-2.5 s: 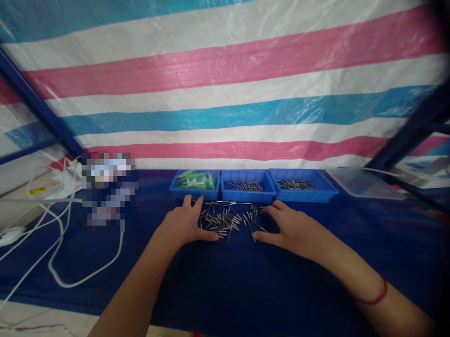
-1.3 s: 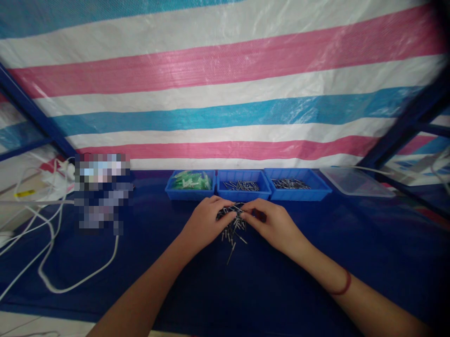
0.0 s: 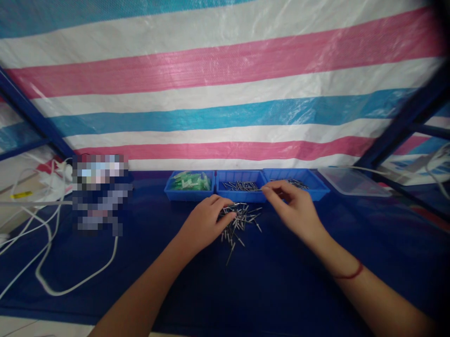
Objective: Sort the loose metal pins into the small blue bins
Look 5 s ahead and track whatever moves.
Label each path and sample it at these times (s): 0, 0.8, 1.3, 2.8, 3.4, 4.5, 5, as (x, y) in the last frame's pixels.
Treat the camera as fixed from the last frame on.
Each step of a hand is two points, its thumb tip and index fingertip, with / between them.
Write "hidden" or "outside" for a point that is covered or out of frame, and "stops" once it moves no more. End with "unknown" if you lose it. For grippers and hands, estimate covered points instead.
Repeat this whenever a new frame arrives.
thin metal pin: hidden hidden hidden (241, 205) (260, 184) hidden hidden
left hand: (234, 213)/(235, 208) (208, 209)/(207, 210) (221, 211)/(221, 214) (239, 210)/(239, 210) (229, 205)/(229, 204) (221, 211)/(220, 215) (241, 210)/(241, 207)
right hand: (266, 190)/(264, 192) (245, 218)/(245, 225) (241, 222)/(242, 230) (247, 208)/(244, 209) (267, 191)/(263, 190) (263, 211)/(260, 215) (250, 207)/(246, 208)

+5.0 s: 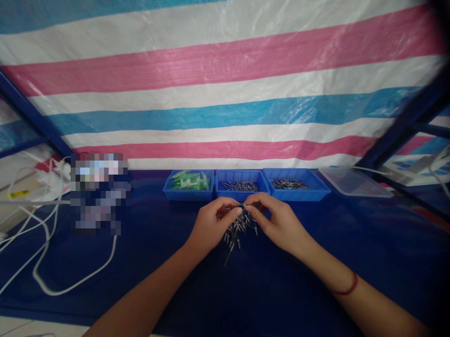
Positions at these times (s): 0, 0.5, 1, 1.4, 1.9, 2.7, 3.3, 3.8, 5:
pile of loose metal pins: (238, 225) (238, 225) (238, 225) (238, 225) (237, 222) (245, 222) (245, 223) (245, 223) (235, 210)
thin metal pin: (243, 206) (241, 206) (245, 204) (249, 203) (282, 183) hidden hidden hidden hidden
left hand: (240, 211)/(240, 207) (238, 209)/(239, 207) (237, 208)/(238, 206) (238, 209)/(240, 207) (244, 263)/(240, 208) (246, 219)/(248, 218) (244, 214)/(248, 218) (238, 210)/(240, 211) (234, 221)/(230, 221)
right hand: (249, 208)/(245, 209) (243, 212)/(239, 213) (249, 208)/(246, 207) (253, 205)/(250, 205) (284, 188)/(282, 186) (254, 216)/(249, 220) (248, 207)/(248, 209) (249, 210)/(247, 210) (239, 220)/(237, 224)

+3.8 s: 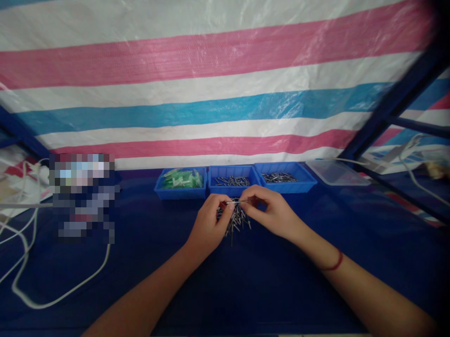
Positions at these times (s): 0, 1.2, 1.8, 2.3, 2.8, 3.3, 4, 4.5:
pile of loose metal pins: (237, 219) (229, 207) (230, 215) (230, 215) (230, 215) (230, 215) (233, 213) (229, 210)
left hand: (232, 206)/(233, 207) (228, 217)/(224, 218) (223, 207)/(225, 207) (229, 203)/(230, 202) (230, 204)/(232, 202) (232, 209)/(232, 203) (241, 239)/(234, 206) (233, 222)/(235, 212)
right hand: (242, 205)/(240, 205) (233, 216)/(231, 220) (235, 214)/(232, 216) (234, 208)/(233, 211) (233, 209)/(231, 212) (247, 195)/(245, 197) (247, 228)/(241, 210) (243, 217)/(238, 220)

